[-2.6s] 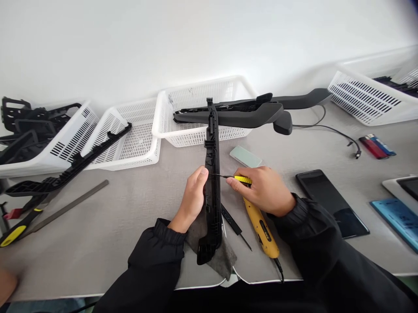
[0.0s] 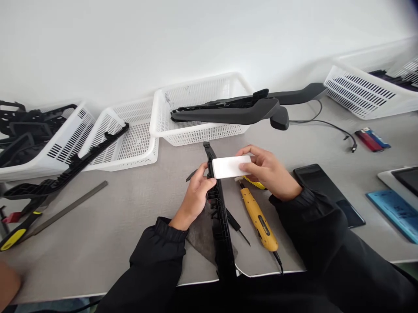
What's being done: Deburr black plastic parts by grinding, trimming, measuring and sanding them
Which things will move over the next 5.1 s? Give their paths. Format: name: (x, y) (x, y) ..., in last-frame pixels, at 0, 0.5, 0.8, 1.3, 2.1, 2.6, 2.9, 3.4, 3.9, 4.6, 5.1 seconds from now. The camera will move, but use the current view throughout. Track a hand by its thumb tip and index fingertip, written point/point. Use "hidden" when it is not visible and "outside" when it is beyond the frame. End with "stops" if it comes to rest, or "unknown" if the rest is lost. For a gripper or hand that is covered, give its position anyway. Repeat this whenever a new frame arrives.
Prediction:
long black plastic part: (219, 209) (214, 210) (212, 211) (210, 211) stops
green and white sanding block: (232, 167) (234, 164) (236, 160) (237, 166) (230, 179) (226, 177) stops
left hand: (217, 177)/(219, 164) (216, 178)/(221, 166) (217, 180)/(223, 168) (217, 182)/(224, 172) (208, 166)/(221, 165) (208, 166)/(222, 166) (208, 166)/(221, 167) (209, 166)/(222, 167) (207, 165)/(222, 167) (211, 168)/(227, 170) (209, 167)/(226, 169)
right hand: (234, 166)/(237, 159) (237, 163)/(239, 158) (241, 159)/(242, 153) (242, 163)/(241, 156) (232, 169)/(233, 158) (230, 168)/(228, 157) (231, 166)/(228, 155) (231, 167)/(225, 151) (225, 172)/(221, 150) (214, 184)/(223, 157) (216, 183)/(222, 157)

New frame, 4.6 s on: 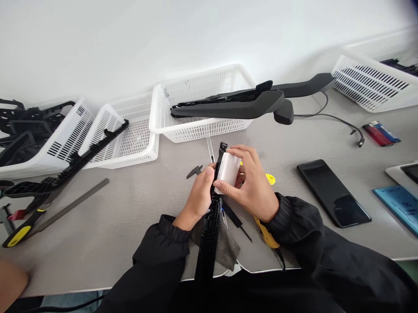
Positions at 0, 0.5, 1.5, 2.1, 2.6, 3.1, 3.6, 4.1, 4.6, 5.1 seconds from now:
green and white sanding block: (227, 172) (228, 171) (228, 173) (230, 172) (229, 169) (230, 169) (231, 172) (229, 172) (241, 165) (236, 169)
left hand: (212, 165)/(229, 166) (210, 163)/(228, 165) (214, 166)/(226, 174) (210, 164)/(227, 167) (211, 164)/(227, 167) (214, 165)/(229, 168) (213, 165)/(228, 169) (208, 162)/(220, 173) (215, 164)/(225, 166) (226, 172)/(235, 168)
right hand: (215, 180)/(224, 153) (217, 180)/(223, 153) (217, 174)/(227, 154) (218, 174)/(227, 155) (219, 174)/(225, 152) (225, 173)/(224, 149) (224, 178)/(224, 157) (222, 184)/(214, 160) (245, 159)/(228, 141) (231, 160)/(234, 152)

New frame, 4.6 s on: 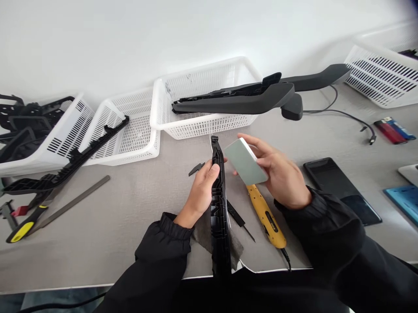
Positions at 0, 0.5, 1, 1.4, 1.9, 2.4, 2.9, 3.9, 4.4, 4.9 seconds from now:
green and white sanding block: (246, 162) (241, 166) (239, 171) (240, 167) (239, 184) (237, 177) (239, 177) (249, 156) (258, 144) (251, 157)
left hand: (218, 161)/(229, 163) (230, 169)/(240, 165) (227, 167)/(239, 161) (227, 167)/(240, 161) (219, 161)/(231, 167) (214, 158)/(230, 166) (213, 158)/(230, 169) (234, 184)/(225, 149) (226, 180)/(232, 155) (228, 175)/(224, 152)
right hand: (251, 155)/(232, 137) (236, 157)/(239, 148) (235, 158)/(238, 153) (236, 161)/(237, 152) (228, 174)/(232, 162) (226, 178)/(232, 171) (226, 177)/(231, 172) (242, 150)/(246, 147) (256, 138)/(260, 136) (244, 150)/(250, 146)

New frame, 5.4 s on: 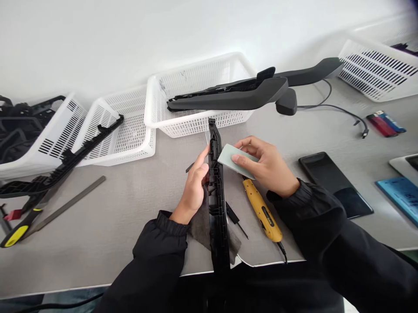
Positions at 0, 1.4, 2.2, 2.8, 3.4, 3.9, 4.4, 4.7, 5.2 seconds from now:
long black plastic part: (217, 196) (221, 194) (222, 193) (222, 192) (223, 191) (224, 197) (223, 195) (222, 190) (226, 182)
green and white sanding block: (238, 162) (232, 167) (232, 162) (236, 159) (238, 163) (230, 171) (232, 170) (235, 173) (242, 156)
left hand: (208, 161)/(212, 145) (212, 159)/(212, 173) (208, 157)/(215, 170) (210, 157)/(213, 172) (210, 158)/(215, 173) (214, 159)/(216, 174) (212, 159)/(216, 172) (199, 155)/(212, 156) (222, 162)/(220, 153)
right hand: (229, 157)/(232, 151) (231, 176)/(214, 162) (228, 170)/(215, 155) (232, 170)/(217, 156) (229, 156)/(232, 157) (222, 168)/(231, 154) (223, 165)/(232, 153) (226, 165)/(222, 150) (233, 151)/(236, 145)

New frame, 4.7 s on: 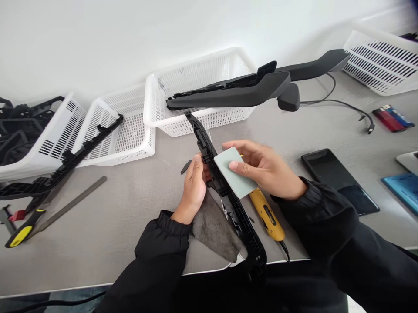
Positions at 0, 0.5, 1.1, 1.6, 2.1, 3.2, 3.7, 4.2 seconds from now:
long black plastic part: (223, 190) (227, 181) (213, 180) (208, 179) (208, 178) (210, 182) (211, 180) (209, 179)
green and white sanding block: (236, 172) (243, 155) (229, 161) (228, 164) (228, 162) (225, 168) (226, 165) (225, 164)
left hand: (199, 154)/(213, 155) (222, 161)/(220, 151) (206, 157)/(211, 152) (202, 153)/(206, 150) (203, 153)/(206, 151) (203, 158)/(210, 153) (204, 159)/(211, 154) (201, 156)/(207, 152)
right hand: (226, 164)/(223, 149) (234, 149)/(237, 143) (230, 173)/(213, 163) (232, 175)/(213, 164) (233, 175)/(214, 163) (231, 175)/(211, 165) stops

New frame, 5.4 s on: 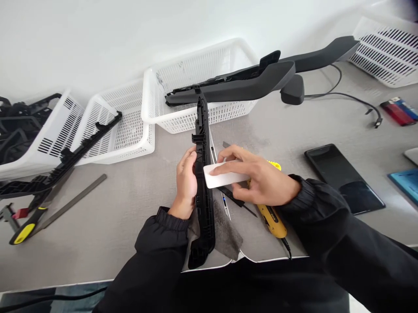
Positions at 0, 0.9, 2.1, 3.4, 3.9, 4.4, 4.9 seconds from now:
long black plastic part: (202, 176) (209, 176) stops
green and white sanding block: (225, 174) (231, 159) (234, 171) (235, 165) (238, 161) (238, 160) (237, 164)
left hand: (196, 150)/(201, 147) (203, 152)/(209, 150) (206, 152)/(214, 152) (210, 154)/(213, 156) (209, 153)/(215, 155) (207, 152)/(209, 155) (207, 151)/(208, 155)
right hand: (235, 182)/(211, 175) (239, 172)/(216, 162) (224, 173)/(231, 159) (223, 164)/(228, 157) (227, 157)/(232, 153) (224, 162)/(229, 157) (225, 164)/(228, 161)

